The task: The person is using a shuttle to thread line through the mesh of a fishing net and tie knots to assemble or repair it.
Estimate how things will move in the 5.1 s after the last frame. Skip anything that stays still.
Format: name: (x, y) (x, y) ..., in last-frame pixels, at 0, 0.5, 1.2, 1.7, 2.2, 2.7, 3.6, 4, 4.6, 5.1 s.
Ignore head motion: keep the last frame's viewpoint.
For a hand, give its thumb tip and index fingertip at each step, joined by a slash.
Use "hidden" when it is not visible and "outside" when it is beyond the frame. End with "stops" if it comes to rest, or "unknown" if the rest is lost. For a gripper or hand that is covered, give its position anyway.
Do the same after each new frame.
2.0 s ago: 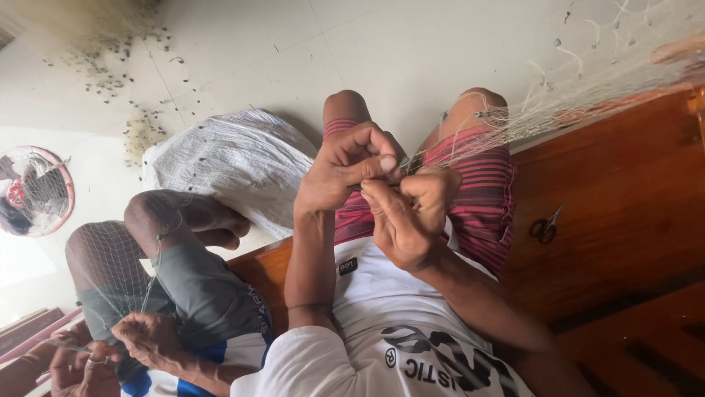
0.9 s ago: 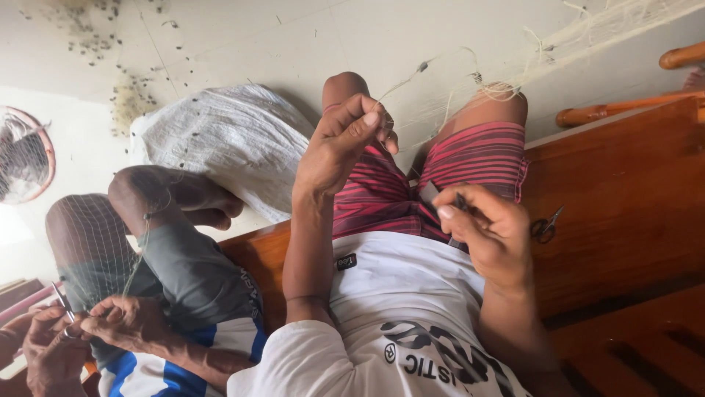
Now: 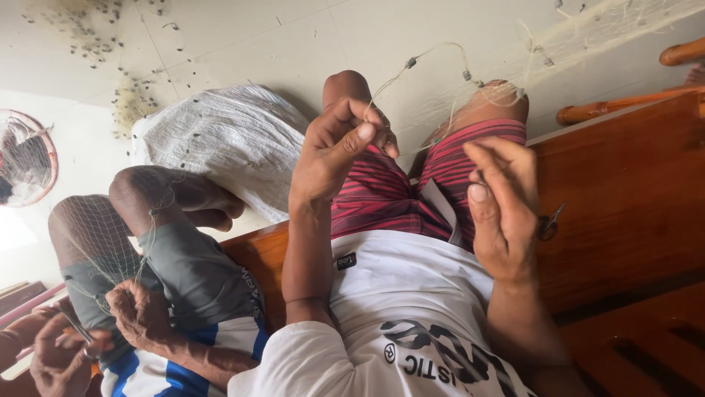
pale fishing net with small weights: (474, 104) (472, 108) (488, 107) (497, 105) (498, 113) (501, 116) (502, 122) (499, 113) (513, 84) (508, 101)
slim dark netting shuttle: (457, 173) (405, 154) (407, 252) (422, 183) (428, 182) (459, 184) (446, 238) (416, 242) (459, 181) (456, 157)
left hand: (373, 128)/(381, 122) (388, 154)/(389, 135) (392, 151)/(391, 142) (397, 160)/(398, 145) (403, 160)/(404, 149) (406, 168)/(410, 152) (394, 174)/(397, 158) (399, 164)/(394, 154) (372, 134)/(361, 130) (372, 146)/(371, 133)
right hand: (482, 185)/(470, 144) (410, 158)/(408, 146) (410, 312)/(404, 272) (424, 193)/(443, 161) (434, 178)/(427, 171) (464, 190)/(454, 173) (419, 218)/(412, 214) (410, 232)/(400, 234) (478, 192)/(465, 166) (448, 155)/(433, 149)

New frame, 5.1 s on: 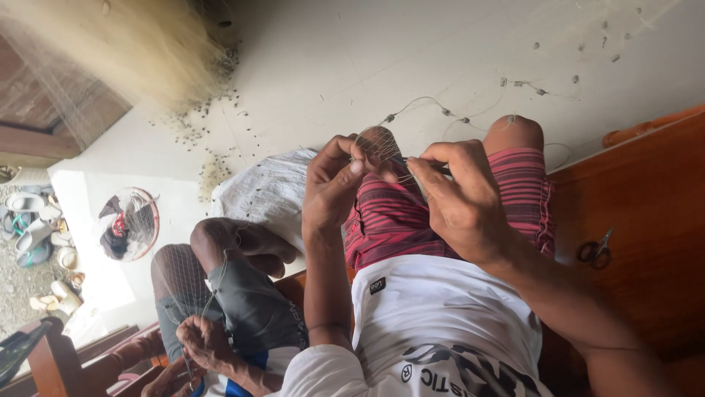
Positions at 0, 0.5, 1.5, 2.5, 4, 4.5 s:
pale fishing net with small weights: (468, 121) (453, 126) (471, 124) (481, 118) (460, 132) (465, 140)
slim dark netting shuttle: (430, 167) (406, 174) (378, 222) (428, 174) hidden (427, 229)
left hand: (368, 167)/(369, 159) (357, 172)/(361, 167) (372, 164)/(375, 166) (401, 182)/(382, 164) (383, 184)/(374, 174) (388, 191)/(379, 178)
right hand: (425, 166)/(410, 162) (418, 167)/(395, 174) (363, 253)/(357, 255) (437, 175)/(429, 165) (489, 274)/(489, 261) (411, 220)/(411, 215)

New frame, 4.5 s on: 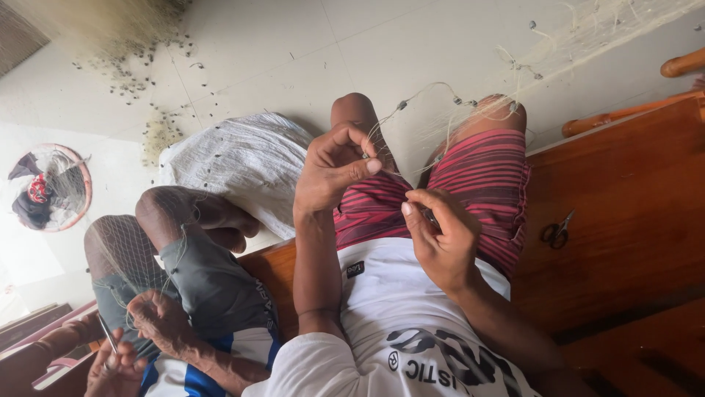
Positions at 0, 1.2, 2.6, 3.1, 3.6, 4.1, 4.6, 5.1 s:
pale fishing net with small weights: (474, 116) (467, 134) (469, 157) (435, 125) (430, 126) (443, 135) (457, 152) (448, 102)
left hand: (383, 167)/(374, 152) (391, 190)/(381, 177) (383, 205)/(370, 196) (345, 174)/(331, 165) (348, 162)/(341, 156) (375, 179)/(365, 164) (382, 200)/(367, 184) (361, 170)/(336, 142)
right hand: (409, 201)/(408, 196) (395, 211)/(386, 213) (379, 225)/(369, 226) (387, 225)/(377, 229) (395, 224)/(392, 221) (383, 216)/(376, 218) (375, 216)/(366, 218) (366, 241)/(358, 245)

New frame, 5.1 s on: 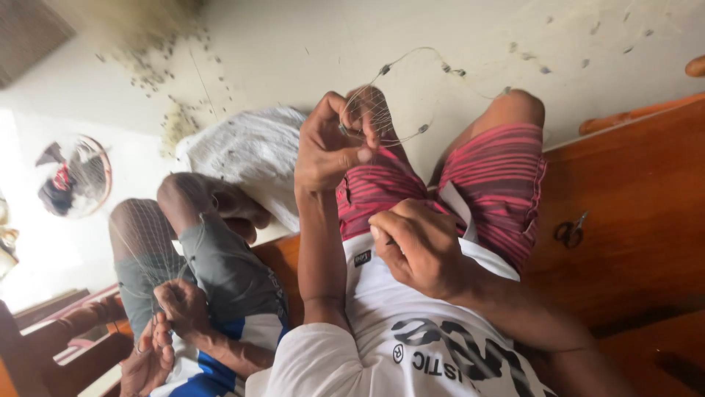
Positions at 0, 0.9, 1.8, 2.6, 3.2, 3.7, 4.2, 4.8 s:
pale fishing net with small weights: (463, 88) (554, 42) (555, 15) (502, 76) (512, 71) (507, 68) (505, 71) (498, 76)
slim dark netting shuttle: hidden (347, 84) hidden (435, 128) (419, 133) (573, 142) (440, 124) (438, 123)
left hand: (375, 156)/(350, 128) (390, 135)/(388, 102) (384, 82)/(373, 89) (411, 116)/(400, 111) (425, 120)/(413, 111) (419, 103)/(401, 101) (412, 110)/(399, 110) (410, 115)/(399, 113)
right hand: (379, 223)/(370, 227) (373, 116)/(377, 72) (455, 45)/outside (438, 126)/(439, 113) (420, 135)/(420, 119) (564, 150)/(575, 136) (446, 122)/(440, 116) (441, 121)/(437, 117)

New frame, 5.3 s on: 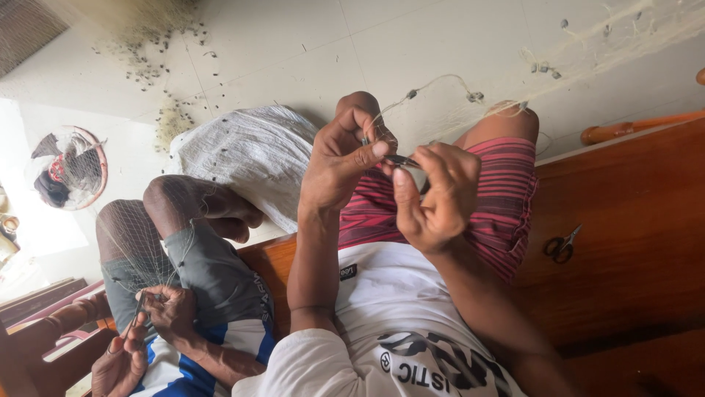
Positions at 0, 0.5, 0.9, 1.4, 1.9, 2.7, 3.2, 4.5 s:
pale fishing net with small weights: (479, 108) (477, 107) (474, 114) (467, 117) (462, 114) (464, 126) (465, 125) (479, 144)
slim dark netting shuttle: (403, 162) (470, 254) (425, 185) (423, 200) (423, 202) (437, 204) hidden hidden
left hand: (389, 147)/(378, 139) (380, 140)/(368, 137) (378, 145)/(372, 138) (370, 150)/(362, 138) (367, 150)/(354, 138) (376, 148)/(367, 139) (377, 147)/(371, 142) (407, 182)/(409, 171)
right hand: (399, 169)/(416, 152) (487, 287)/(486, 271) (410, 185)/(411, 172) (411, 195)/(406, 192) (410, 196)/(406, 193) (426, 197)/(419, 193) (417, 203)/(409, 201) (388, 223)/(379, 217)

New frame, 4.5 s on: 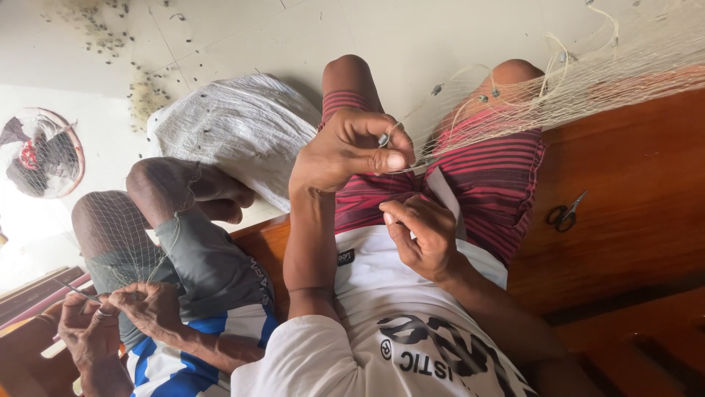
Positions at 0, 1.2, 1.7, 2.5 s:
pale fishing net with small weights: (490, 119) (475, 47) (450, 54) outside
left hand: (407, 166)/(410, 153) (351, 74)/(362, 73) (336, 86)/(356, 86) (373, 89)/(366, 80)
right hand: (388, 211)/(377, 204) (422, 177)/(420, 155) (487, 112)/(459, 97) (426, 214)/(415, 193)

